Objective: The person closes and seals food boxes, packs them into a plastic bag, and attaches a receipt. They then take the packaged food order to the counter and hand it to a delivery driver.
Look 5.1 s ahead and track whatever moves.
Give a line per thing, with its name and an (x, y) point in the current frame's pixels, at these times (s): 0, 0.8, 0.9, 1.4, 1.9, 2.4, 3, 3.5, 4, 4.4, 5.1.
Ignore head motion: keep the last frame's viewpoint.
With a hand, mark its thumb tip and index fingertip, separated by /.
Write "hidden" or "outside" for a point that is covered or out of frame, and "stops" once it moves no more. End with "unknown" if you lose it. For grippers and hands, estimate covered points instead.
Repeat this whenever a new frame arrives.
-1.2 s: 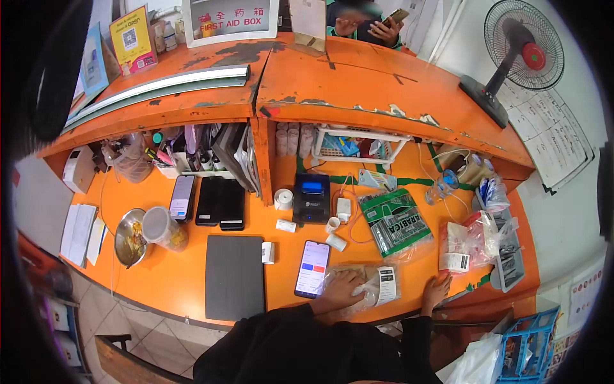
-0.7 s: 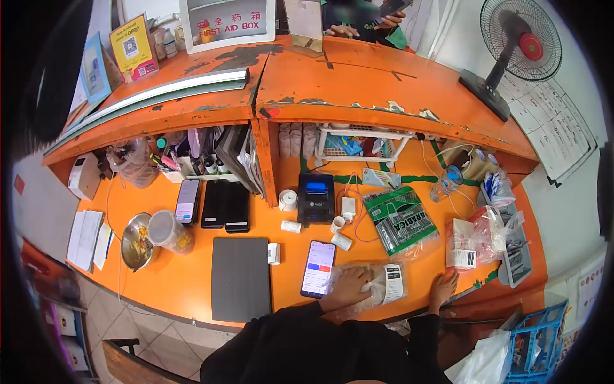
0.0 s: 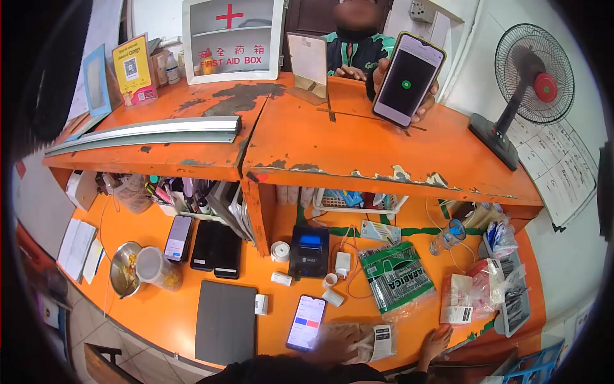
clear plastic bag with food boxes and receipt: (363, 343) (386, 333) (400, 330) (478, 191) (397, 97) (398, 83) (398, 83) (398, 83) hidden hidden hidden
curled white paper scrap: (261, 304) (261, 304) (261, 304) (261, 304) (261, 304) (261, 304) (261, 304) (258, 302) (298, 300) hidden hidden
curled white paper scrap: (281, 278) (281, 278) (281, 278) (281, 278) (281, 278) (281, 278) (281, 278) (281, 278) (301, 298) hidden hidden
curled white paper scrap: (330, 280) (330, 280) (330, 280) (330, 280) (330, 280) (330, 280) (330, 280) (332, 277) (339, 321) hidden hidden
curled white paper scrap: (333, 298) (333, 298) (333, 298) (333, 298) (333, 298) (333, 298) (342, 297) (332, 287) (337, 334) hidden hidden
left hand: (357, 351)/(358, 337) (375, 343)/(377, 344) (388, 344)/(393, 351) (491, 169)/(505, 155) (392, 198)/(407, 182) (305, 301)/(296, 282) (269, 284)/(273, 271) (264, 314)/(262, 299) (301, 304)/(294, 293) (311, 338)/(314, 321) (295, 382)/(299, 363)
right hand: (436, 331)/(451, 328) (438, 331)/(455, 321) (437, 348)/(447, 311) (510, 188)/(493, 175) (439, 93)/(423, 91) (472, 211)/(476, 194) (338, 302)/(341, 287) (327, 286)/(337, 273) (336, 328)/(340, 320) (311, 329)/(307, 320) (338, 370)/(333, 369)

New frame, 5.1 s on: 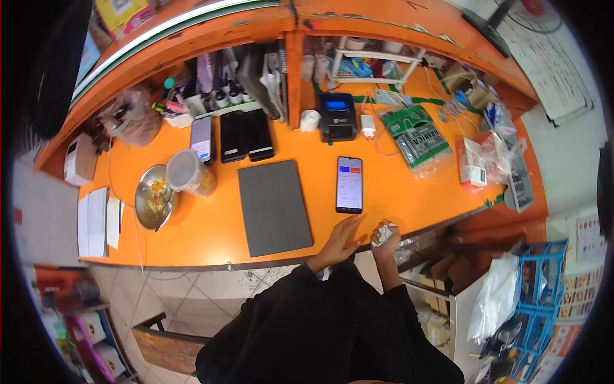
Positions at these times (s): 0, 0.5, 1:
left hand: (358, 243)/(358, 219) (365, 248)/(370, 236) (366, 253)/(370, 242)
right hand: (391, 224)/(387, 223) (416, 293)/(410, 288) (339, 376)/(342, 375)

